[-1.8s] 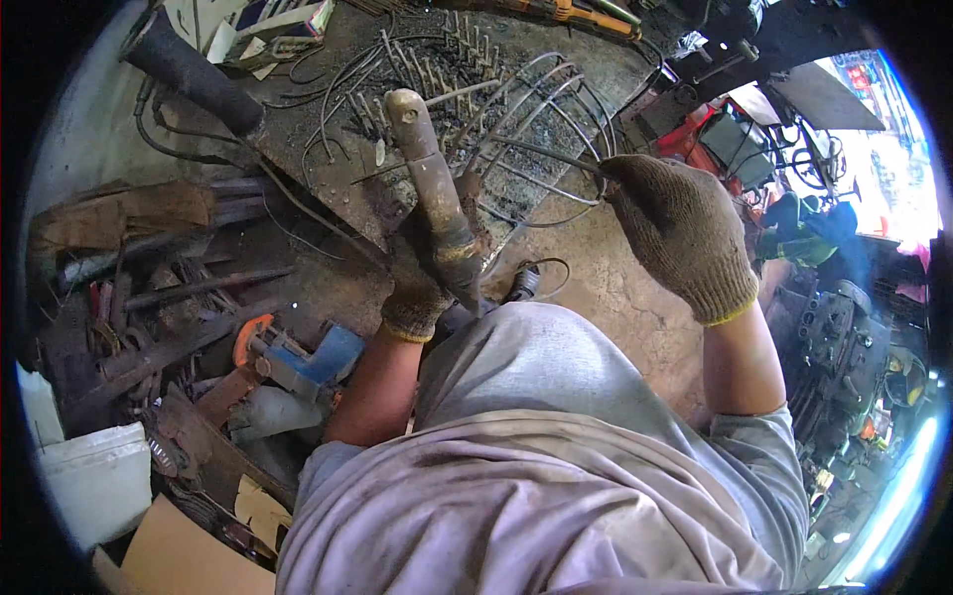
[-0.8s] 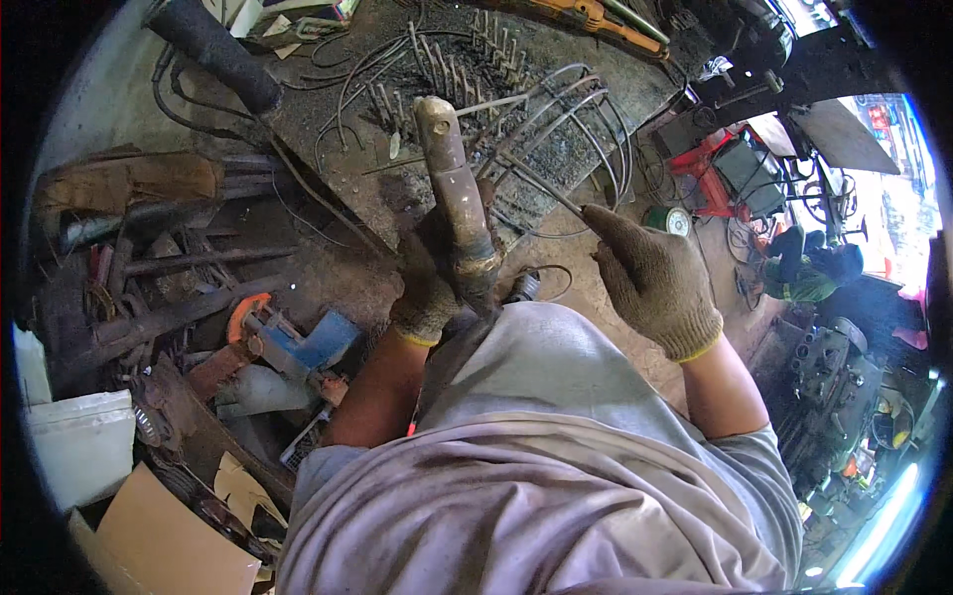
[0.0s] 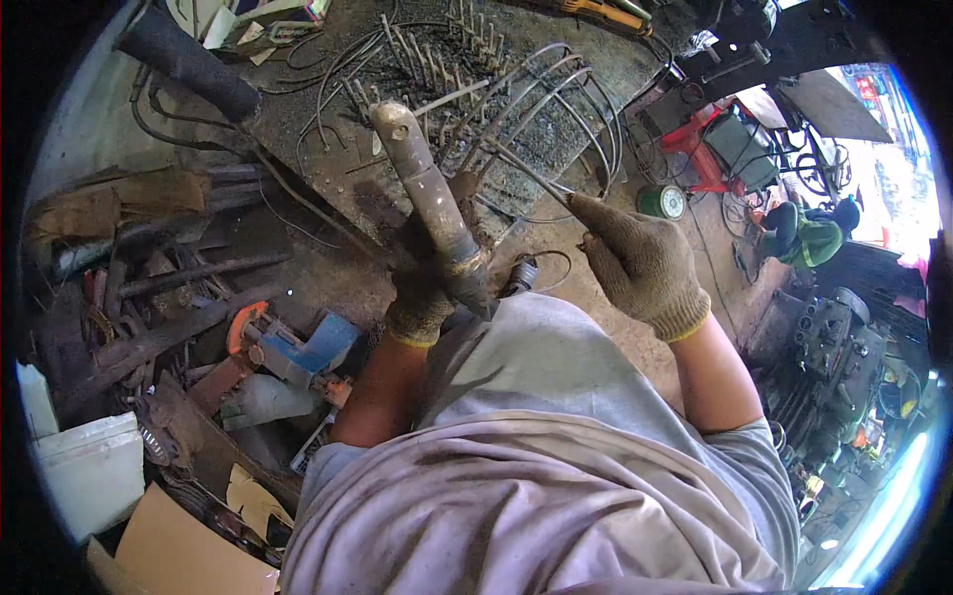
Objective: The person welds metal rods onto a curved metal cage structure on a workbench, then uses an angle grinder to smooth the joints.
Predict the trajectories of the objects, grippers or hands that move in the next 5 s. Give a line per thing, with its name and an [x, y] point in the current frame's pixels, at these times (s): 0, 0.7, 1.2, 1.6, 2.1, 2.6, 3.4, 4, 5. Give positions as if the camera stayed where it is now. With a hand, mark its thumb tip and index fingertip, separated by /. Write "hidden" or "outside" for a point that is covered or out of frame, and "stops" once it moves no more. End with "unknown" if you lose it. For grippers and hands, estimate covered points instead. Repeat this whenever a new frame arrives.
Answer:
welding electrode holder: [435, 205] [439, 203] [439, 205] [457, 207] [461, 210] [455, 211] [449, 206] [335, 291] [410, 251]
thin loose metal rod: [536, 176] [535, 172] [538, 176] [546, 176] [558, 174] [550, 178] [553, 179] hidden [559, 180]
left hand: [443, 245]/[447, 211] [481, 243]/[464, 194] [476, 237]/[463, 192] [490, 249]/[477, 204] [496, 259]/[480, 202] [497, 260]/[478, 203] [493, 254]/[478, 199] [413, 307]/[380, 277] [413, 282]/[410, 267]
right hand: [591, 241]/[575, 200] [595, 237]/[580, 197] [603, 246]/[585, 207] [614, 246]/[601, 207] [616, 247]/[604, 204] [611, 252]/[593, 211] [612, 250]/[597, 211] [597, 239]/[587, 203] [607, 238]/[606, 214]

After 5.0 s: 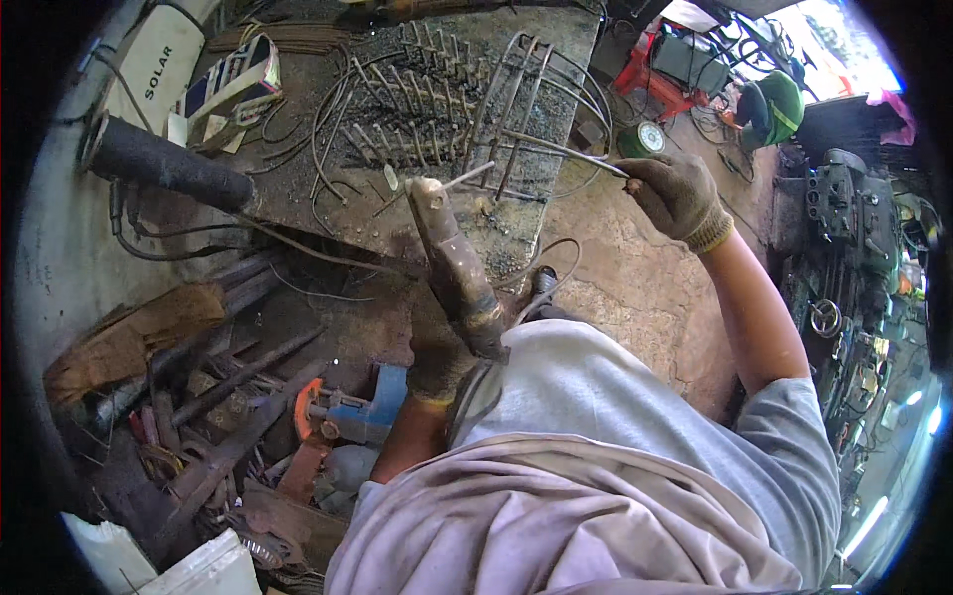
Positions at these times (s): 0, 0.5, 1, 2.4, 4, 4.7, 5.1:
welding electrode holder: [457, 268] [455, 255] [460, 232] hidden [463, 228] [468, 224] hidden
left hand: [472, 294]/[463, 282] [478, 280]/[465, 262] [490, 286]/[463, 248] [482, 270]/[472, 244] [482, 260]/[466, 234] [484, 277]/[463, 246] [475, 269]/[458, 241]
right hand: [631, 186]/[621, 165] [628, 188]/[617, 166] [626, 187]/[619, 167] [637, 185]/[626, 168] [621, 180]/[614, 162] [630, 183]/[623, 165] [649, 183]/[653, 181]

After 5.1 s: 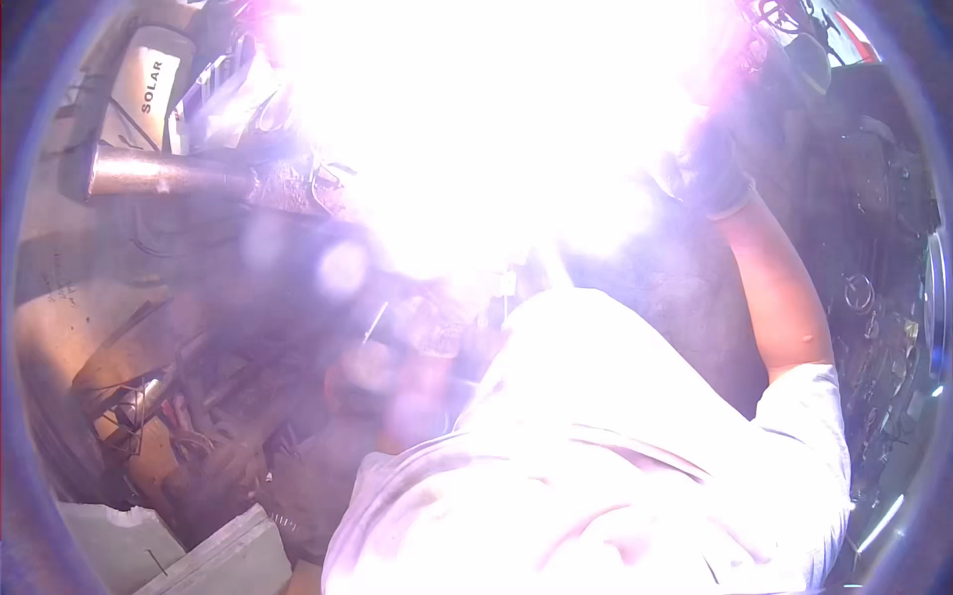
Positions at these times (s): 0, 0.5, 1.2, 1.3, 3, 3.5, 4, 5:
welding electrode holder: hidden hidden [412, 230] [411, 231] [409, 262] [414, 257] [382, 254] [354, 288]
thin loose metal rod: hidden hidden hidden hidden [546, 157] [548, 161] [531, 213] [448, 283]
left hand: [476, 239]/[458, 211] [465, 247]/[454, 224] [441, 267]/[442, 249] [436, 270]/[439, 252] [418, 290]/[424, 270] [459, 277]/[434, 264] [426, 288]/[427, 250] [399, 283]/[394, 251]
right hand: [654, 140]/[659, 137] [659, 145]/[661, 131] [641, 146]/[629, 123] [640, 143]/[628, 121] [615, 182]/[608, 164] [615, 189]/[606, 169] [590, 251]/[581, 239] [507, 157]/[515, 139]

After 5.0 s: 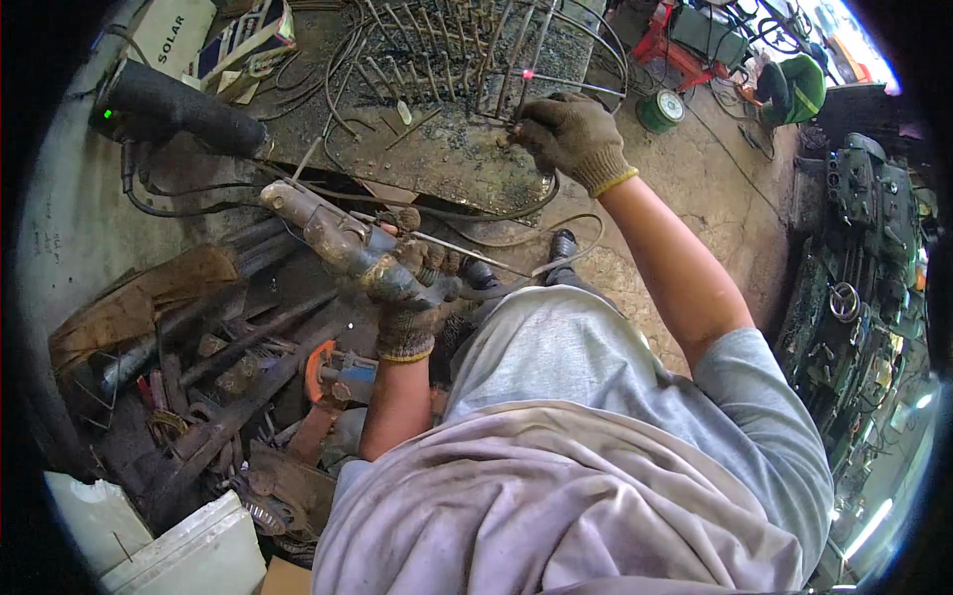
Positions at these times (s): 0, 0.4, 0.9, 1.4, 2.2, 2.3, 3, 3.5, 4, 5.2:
welding electrode holder: [354, 250] [356, 243] [396, 214] [428, 227] outside [752, 5] outside outside outside hidden
thin loose metal rod: [454, 248] [461, 245] [477, 210] [617, 5] outside outside outside outside outside hidden
left hand: [403, 245]/[398, 215] [389, 247]/[393, 227] [432, 224]/[438, 190] [426, 240]/[438, 207] [737, 28]/[720, 15] [739, 40]/[724, 24] [624, 180]/[609, 192] [619, 191]/[605, 205] [609, 220]/[594, 234] [467, 220]/[439, 233]
right hand: [519, 130]/[526, 115] [529, 138]/[532, 117] [533, 262]/[524, 246] [647, 34]/[643, 33] [728, 79]/[695, 44] [725, 44]/[701, 30] outside outside outside outside

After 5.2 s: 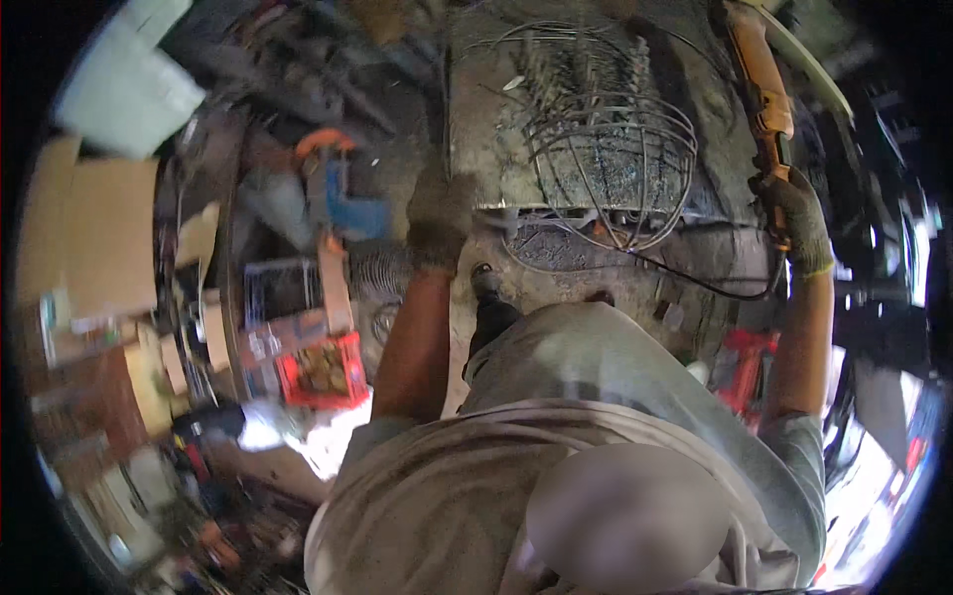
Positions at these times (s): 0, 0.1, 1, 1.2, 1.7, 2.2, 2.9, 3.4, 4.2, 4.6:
orange angle grinder: [767, 104] [792, 138] [534, 301] [545, 329] [527, 301] [532, 300] [532, 293] [533, 295] [531, 292] [528, 283]
left hand: [462, 179]/[446, 164] [468, 208]/[454, 180] [527, 385]/[553, 359] [501, 414]/[548, 375] [501, 359]/[526, 337] [500, 360]/[530, 330] [501, 353]/[527, 329] [498, 354]/[529, 322] [500, 350]/[530, 323] [500, 337]/[532, 313]
right hand: [762, 176]/[759, 172] [773, 215]/[773, 209] [505, 424]/[549, 410] [457, 424]/[495, 408] [433, 391]/[491, 382] [439, 383]/[493, 383] [439, 377]/[494, 379] [439, 378]/[496, 382] [441, 376]/[502, 376] [441, 367]/[500, 369]

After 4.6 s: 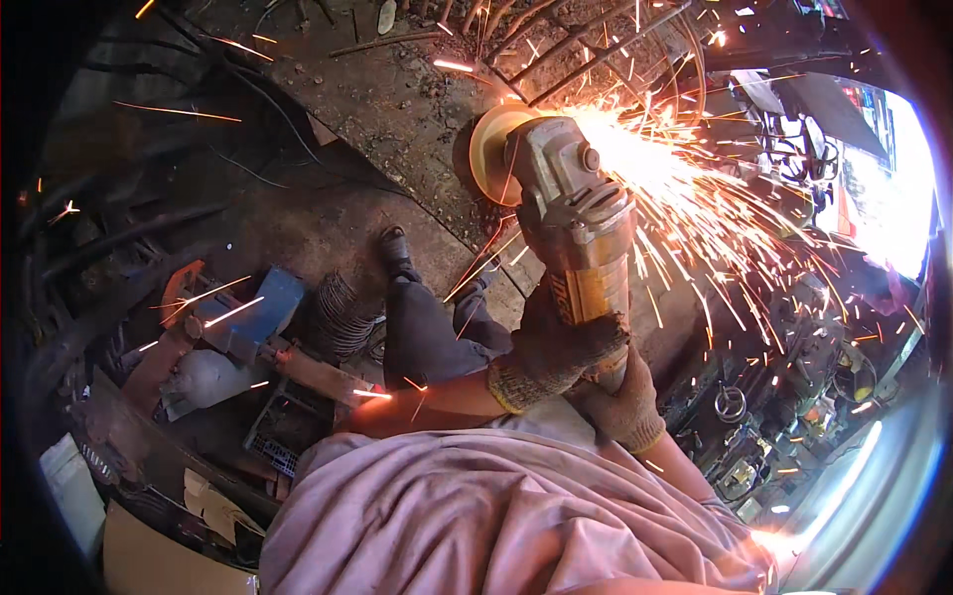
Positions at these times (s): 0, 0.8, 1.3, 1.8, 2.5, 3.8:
orange angle grinder: [581, 245] [579, 245] [560, 269] [700, 201] [753, 130] outside
left hand: [621, 326]/[602, 267] [620, 330]/[607, 276] [613, 352]/[597, 286] [737, 313]/[705, 228] [783, 202]/[758, 161] [639, 178]/[603, 169]
right hand: [562, 384]/[598, 329] [562, 381]/[594, 333] [574, 395]/[604, 326] [607, 363]/[658, 300] [708, 261]/[705, 228] [725, 88]/[697, 70]

